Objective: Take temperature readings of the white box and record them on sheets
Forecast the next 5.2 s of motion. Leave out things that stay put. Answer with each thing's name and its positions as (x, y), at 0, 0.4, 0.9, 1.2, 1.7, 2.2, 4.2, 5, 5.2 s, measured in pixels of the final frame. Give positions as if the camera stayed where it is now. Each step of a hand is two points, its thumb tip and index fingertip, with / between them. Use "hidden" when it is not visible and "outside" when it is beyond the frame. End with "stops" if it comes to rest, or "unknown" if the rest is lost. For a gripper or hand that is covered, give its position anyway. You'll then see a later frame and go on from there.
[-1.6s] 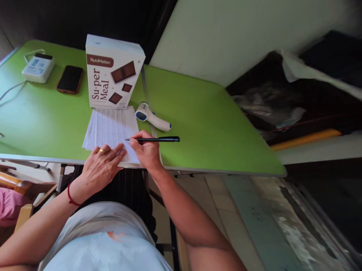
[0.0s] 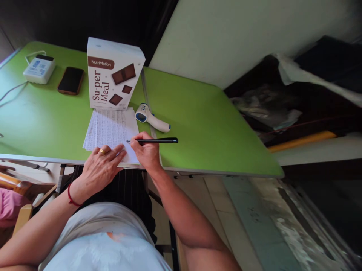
black pen: (153, 141) (153, 141) (152, 142) (152, 142) (157, 140) (155, 140) (113, 123) stops
white and blue infrared thermometer: (150, 119) (150, 119) (150, 119) (150, 119) (150, 119) (150, 119) (150, 119) (152, 108) (166, 90)
right hand: (131, 140)/(132, 144) (132, 139)/(133, 143) (131, 141)/(132, 144) (132, 142)/(133, 145) (135, 140)/(136, 143) (134, 140)/(135, 143) (126, 129)/(125, 129) (146, 117)/(151, 115) (147, 95)/(147, 96)

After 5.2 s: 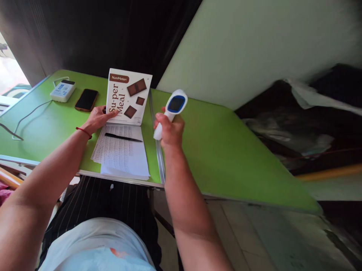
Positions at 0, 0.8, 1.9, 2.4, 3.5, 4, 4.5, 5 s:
white and blue infrared thermometer: (170, 112) (138, 125) (135, 126) (135, 127) (133, 126) (150, 123) (156, 132) (160, 133)
left hand: (119, 113)/(115, 114) (120, 113)/(116, 115) (119, 114)/(115, 115) (119, 114)/(116, 115) (120, 116)/(115, 116) (118, 118)/(114, 106) (114, 120)/(113, 106) (116, 121)/(113, 105)
right hand: (155, 114)/(156, 114) (128, 122)/(129, 128) (126, 123)/(127, 129) (127, 123)/(127, 129) (127, 124)/(127, 130) (146, 134)/(147, 125) (158, 137)/(158, 131) (143, 142)/(140, 146)

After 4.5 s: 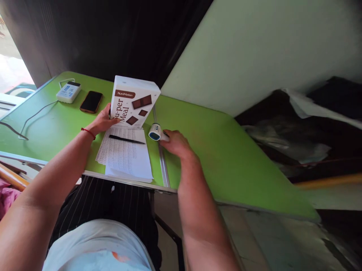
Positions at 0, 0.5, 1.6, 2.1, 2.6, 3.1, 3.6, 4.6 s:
black pen: (127, 140) (127, 140) (181, 155) (164, 161) stops
left hand: (118, 121)/(118, 108) (120, 123)/(117, 107) (128, 158)/(132, 142) (129, 165)/(134, 142) stops
right hand: (161, 140)/(160, 134) (146, 144)/(142, 148) (154, 148)/(156, 149) (146, 157)/(147, 161) stops

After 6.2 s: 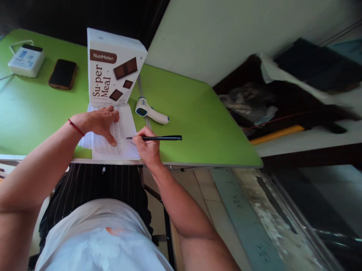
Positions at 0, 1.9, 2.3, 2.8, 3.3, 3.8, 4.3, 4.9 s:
black pen: (154, 138) (115, 120) stops
white and blue infrared thermometer: (150, 111) (144, 109) (145, 102) (131, 108) stops
left hand: (114, 146)/(117, 123) (102, 97)/(93, 71) (102, 94)/(95, 80) (109, 91)/(105, 90) (110, 100)/(103, 92) (110, 101)/(102, 91) stops
right hand: (135, 136)/(137, 142) (144, 116)/(144, 108) (140, 112)/(144, 105) (122, 107)/(123, 113) (121, 107)/(121, 115) stops

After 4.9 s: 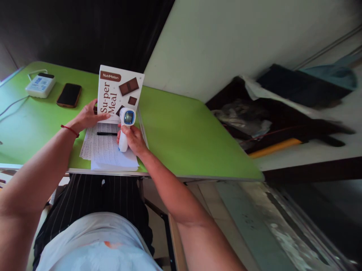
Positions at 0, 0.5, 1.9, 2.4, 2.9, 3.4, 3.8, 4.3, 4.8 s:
white Super Meal box: (120, 93) (119, 94) hidden (111, 91) stops
black pen: (114, 134) (114, 134) (114, 134) (129, 126) (151, 155) (145, 154) stops
white and blue infrared thermometer: (126, 126) (126, 127) (138, 125) (142, 129) stops
right hand: (121, 124)/(120, 130) (121, 123)/(120, 129) (136, 129)/(133, 123) (135, 133)/(134, 133) (130, 151)/(132, 152) (126, 151)/(129, 155) stops

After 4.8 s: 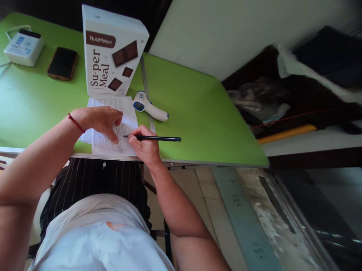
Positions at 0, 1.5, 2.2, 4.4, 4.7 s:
black pen: (153, 138) (156, 137) (157, 138) (115, 124) (115, 124)
white and blue infrared thermometer: (149, 108) (149, 108) (149, 108) (143, 105) (148, 95)
left hand: (115, 143)/(117, 127) (115, 143)/(117, 126) (115, 143)/(118, 126) (101, 88)/(93, 64) (101, 81)/(94, 68)
right hand: (128, 134)/(131, 139) (134, 134)/(135, 138) (134, 134)/(136, 138) (143, 115)/(145, 105) (138, 107)/(141, 101)

